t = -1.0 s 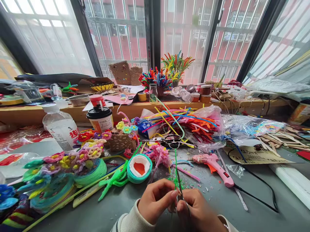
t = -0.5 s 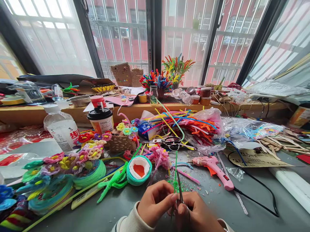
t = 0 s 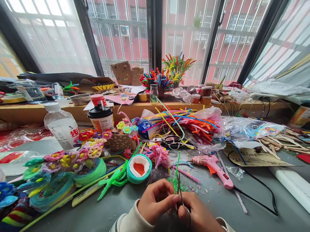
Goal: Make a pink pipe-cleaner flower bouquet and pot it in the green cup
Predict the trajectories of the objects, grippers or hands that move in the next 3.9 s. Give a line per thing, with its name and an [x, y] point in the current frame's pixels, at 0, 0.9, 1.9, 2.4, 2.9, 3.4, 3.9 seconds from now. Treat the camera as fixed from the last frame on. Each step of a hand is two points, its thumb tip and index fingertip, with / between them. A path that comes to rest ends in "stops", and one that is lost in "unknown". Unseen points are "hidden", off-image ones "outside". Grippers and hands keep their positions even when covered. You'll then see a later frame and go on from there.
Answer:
right hand: [180, 207]/[181, 217] [176, 204]/[174, 218] [179, 207]/[177, 227] [174, 199]/[181, 222] [177, 205]/[174, 221] [181, 206]/[181, 221] [175, 203]/[173, 219]

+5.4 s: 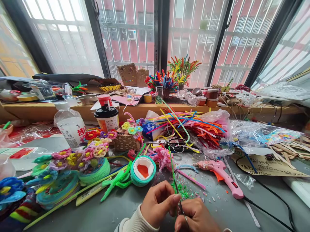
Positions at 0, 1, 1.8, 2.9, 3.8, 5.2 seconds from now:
thin green pipe cleaner: [174, 179] [177, 181] [178, 184] [178, 181] [177, 182] [182, 176]
small metal scissors: [181, 206] [182, 199] [182, 201] [185, 195] [182, 202] [184, 196]
left hand: [180, 195]/[172, 201] [182, 196]/[174, 203] [185, 200]/[176, 207] [181, 194]/[178, 204] [184, 198]/[178, 208] [184, 200]/[178, 206]
right hand: [175, 223]/outside [182, 218]/[188, 228] [180, 215]/[186, 231] [184, 209]/[186, 231] [179, 217]/[188, 230] [181, 215]/[181, 227]

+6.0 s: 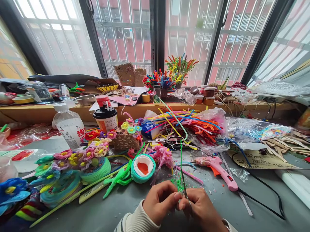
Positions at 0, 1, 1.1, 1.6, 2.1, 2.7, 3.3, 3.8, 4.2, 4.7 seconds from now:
thin green pipe cleaner: [181, 174] [181, 177] [180, 174] [178, 177] [179, 178] [178, 178] [178, 182] [176, 182] [178, 186] [177, 185]
small metal scissors: [185, 190] [182, 194] [183, 194] [181, 196] [181, 196] [181, 193] [183, 190] [182, 193] stops
right hand: [180, 202]/[184, 219] [182, 214]/[183, 224] [181, 213]/[181, 224] [182, 215]/[185, 221] [181, 216]/[187, 222] [182, 213]/[184, 223] [184, 205]/[189, 218] [178, 205]/[191, 212] [180, 207]/[191, 214] [180, 214]/[186, 224]

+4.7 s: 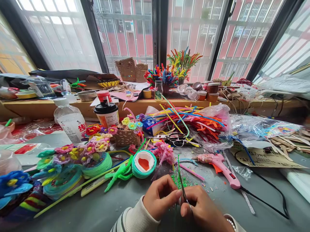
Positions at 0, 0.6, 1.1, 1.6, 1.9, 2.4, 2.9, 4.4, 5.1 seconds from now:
thin green pipe cleaner: [178, 182] [181, 183] [181, 183] [182, 182] [181, 183] [182, 184] [184, 186] [189, 188] [187, 187]
small metal scissors: [184, 190] [186, 190] [185, 191] [187, 189] [188, 188] [187, 186] [190, 184] [193, 177] [192, 179]
left hand: [184, 193]/[174, 195] [185, 193]/[177, 197] [186, 194]/[176, 198] [186, 194]/[176, 198] [186, 193]/[176, 197] [187, 195]/[176, 198] [188, 199]/[177, 202] [190, 205]/[179, 207] [189, 204]/[179, 206]
right hand: [181, 211]/[187, 220] [183, 199]/[191, 216] [182, 207]/[186, 218] [184, 203]/[188, 211] [182, 194]/[193, 214] [183, 195]/[192, 213] [188, 195]/[191, 213] [192, 190]/[194, 211] [190, 194]/[189, 211]

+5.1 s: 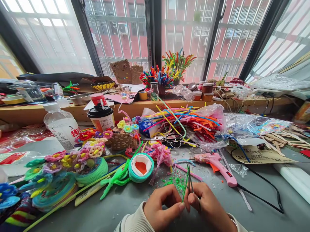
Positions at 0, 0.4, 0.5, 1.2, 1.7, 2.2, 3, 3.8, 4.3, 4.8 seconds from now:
right hand: [188, 196]/[188, 213] [185, 195]/[188, 214] [187, 189]/[194, 214] [186, 194]/[188, 212] [192, 197]/[188, 214] [194, 199]/[187, 212] [186, 194]/[193, 216] [200, 195]/[191, 211] [195, 195]/[198, 216] [191, 187]/[202, 213]

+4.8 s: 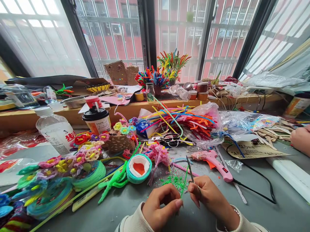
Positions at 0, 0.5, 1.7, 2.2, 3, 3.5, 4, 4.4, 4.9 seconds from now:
thin green pipe cleaner: [185, 184] [179, 177] [189, 190] [177, 186] [159, 180] [165, 186] [169, 185] [169, 183] [171, 183]
small metal scissors: [192, 176] [185, 179] hidden hidden [194, 176] [179, 188] [174, 196] [174, 198] [175, 191]
left hand: [185, 202]/[178, 207] [179, 191]/[179, 200] [180, 206]/[179, 211] unknown
right hand: [187, 185]/[200, 210] [189, 193]/[182, 211] unknown

